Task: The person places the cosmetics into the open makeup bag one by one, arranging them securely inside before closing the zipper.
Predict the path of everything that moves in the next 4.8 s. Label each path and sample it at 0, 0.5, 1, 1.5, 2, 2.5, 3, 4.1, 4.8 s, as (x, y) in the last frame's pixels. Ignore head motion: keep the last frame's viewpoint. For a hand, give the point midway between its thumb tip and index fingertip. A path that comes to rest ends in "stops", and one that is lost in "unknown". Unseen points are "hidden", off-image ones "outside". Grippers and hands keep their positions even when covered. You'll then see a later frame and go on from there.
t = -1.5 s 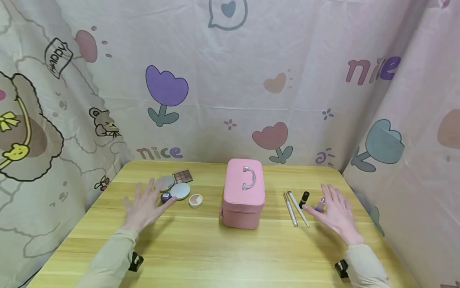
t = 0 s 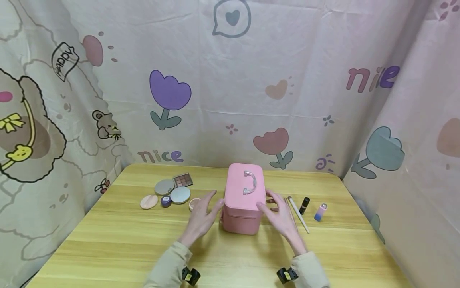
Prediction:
left hand: (213, 197) (224, 198) (223, 199) (220, 198) (219, 195) (222, 193) (229, 192) (242, 189) (216, 198)
right hand: (259, 197) (255, 198) (254, 198) (252, 199) (255, 199) (256, 199) (255, 200) (267, 197) (276, 195)

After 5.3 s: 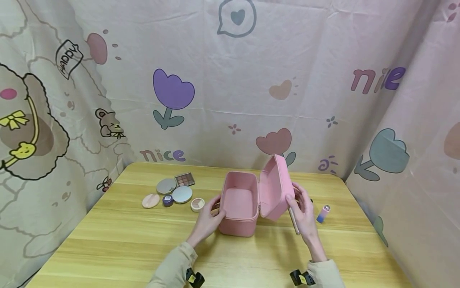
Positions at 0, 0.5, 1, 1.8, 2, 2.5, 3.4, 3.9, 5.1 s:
square eyeshadow palette: (185, 180) (185, 180) (185, 180) (185, 180) (185, 180) (188, 179) (192, 178) (194, 176) (211, 173)
left hand: (219, 205) (218, 207) (218, 207) (193, 190) (188, 183) (181, 179) (182, 183) (185, 178) (203, 175)

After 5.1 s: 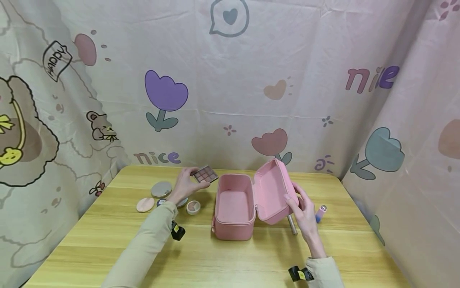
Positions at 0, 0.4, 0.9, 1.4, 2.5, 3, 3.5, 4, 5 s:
square eyeshadow palette: (206, 175) (219, 176) (233, 180) (239, 183) (240, 187) (240, 188) (241, 188) (236, 203) (236, 203)
left hand: (198, 177) (211, 178) (227, 181) (232, 184) (233, 188) (234, 188) (234, 189) (232, 187) (213, 178)

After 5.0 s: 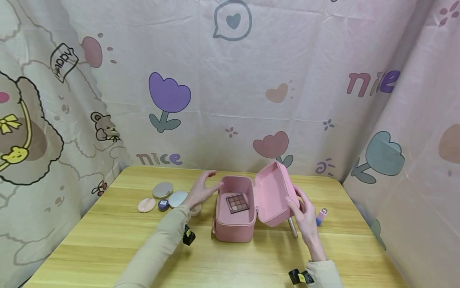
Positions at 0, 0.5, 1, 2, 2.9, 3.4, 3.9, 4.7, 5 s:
pale blue round compact: (178, 199) (178, 199) (180, 198) (181, 196) (189, 186) (200, 183) (212, 183) (230, 183) (234, 185)
left hand: (214, 179) (183, 187) (176, 198) (176, 197) (185, 186) (197, 184) (210, 183) (227, 184) (232, 186)

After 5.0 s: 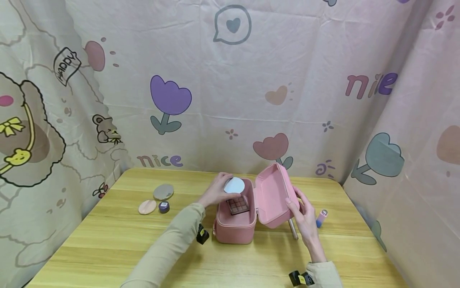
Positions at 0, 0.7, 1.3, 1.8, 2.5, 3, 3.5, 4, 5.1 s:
pale blue round compact: (234, 186) (240, 189) (241, 191) (240, 200) stops
left hand: (232, 187) (237, 192) (239, 193) (239, 189) (232, 183) (208, 172) (167, 166) (156, 182) (159, 194)

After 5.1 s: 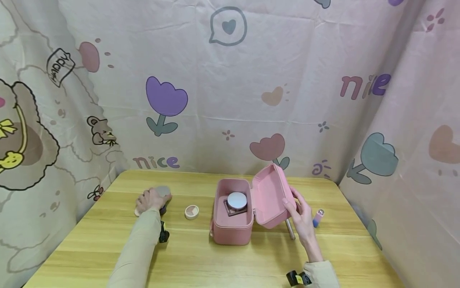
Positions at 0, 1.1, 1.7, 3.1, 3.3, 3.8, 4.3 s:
silver-grey round compact: (162, 192) (169, 187) (182, 182) (223, 184) (227, 186) (234, 188) (237, 189)
left hand: (155, 196) (163, 190) (178, 184) (218, 186) (222, 187) (229, 189) (232, 194)

